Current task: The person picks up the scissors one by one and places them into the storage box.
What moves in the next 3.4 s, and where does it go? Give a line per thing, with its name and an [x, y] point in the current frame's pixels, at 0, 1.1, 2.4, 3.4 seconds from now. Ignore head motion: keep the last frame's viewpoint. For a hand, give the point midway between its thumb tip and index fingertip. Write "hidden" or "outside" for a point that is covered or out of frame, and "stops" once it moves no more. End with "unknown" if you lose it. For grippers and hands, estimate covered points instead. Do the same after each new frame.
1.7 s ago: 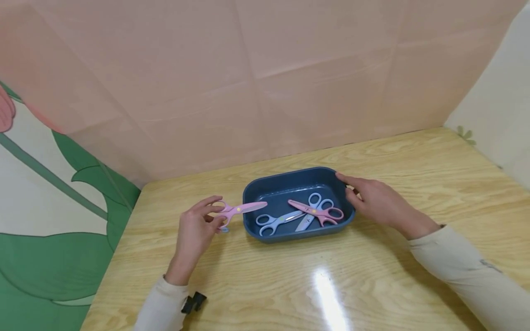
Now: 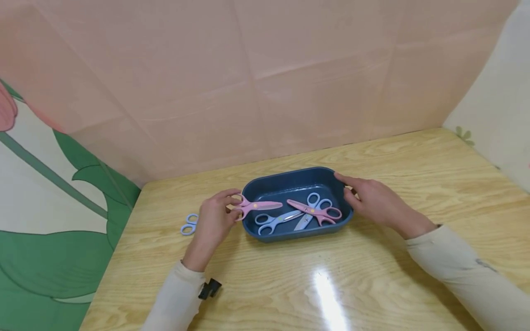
pink scissors: [254, 205] [261, 206] [275, 205] [280, 207]
left hand: [251, 207] [259, 205] [271, 203] [276, 206]

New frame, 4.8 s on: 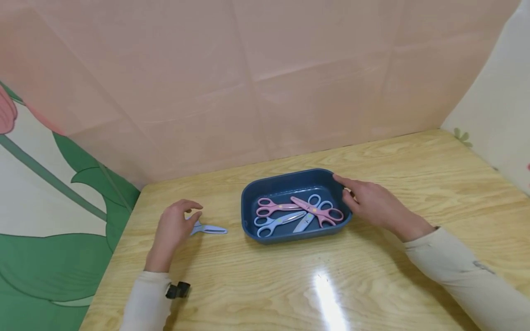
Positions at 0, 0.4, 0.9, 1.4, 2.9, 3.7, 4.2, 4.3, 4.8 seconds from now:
light blue scissors: [204, 229] [204, 229] [203, 230] [204, 231] [224, 227] stops
left hand: [211, 211] [202, 215] [201, 227] [202, 229] [220, 224] stops

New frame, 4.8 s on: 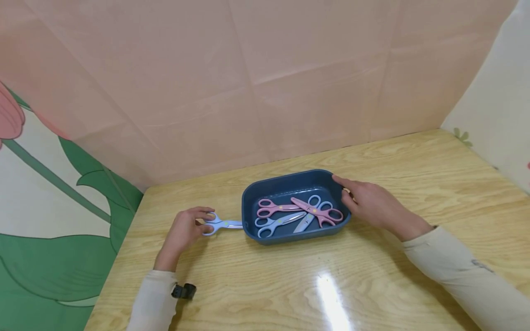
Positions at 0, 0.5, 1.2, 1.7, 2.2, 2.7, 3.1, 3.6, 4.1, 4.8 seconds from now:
light blue scissors: [224, 223] [222, 221] [214, 213] [210, 209] [220, 209] [227, 207] [231, 207] [241, 210] [252, 217] [257, 221]
left hand: [224, 225] [221, 223] [212, 215] [208, 211] [218, 212] [225, 209] [228, 210] [238, 213] [247, 217] [253, 219]

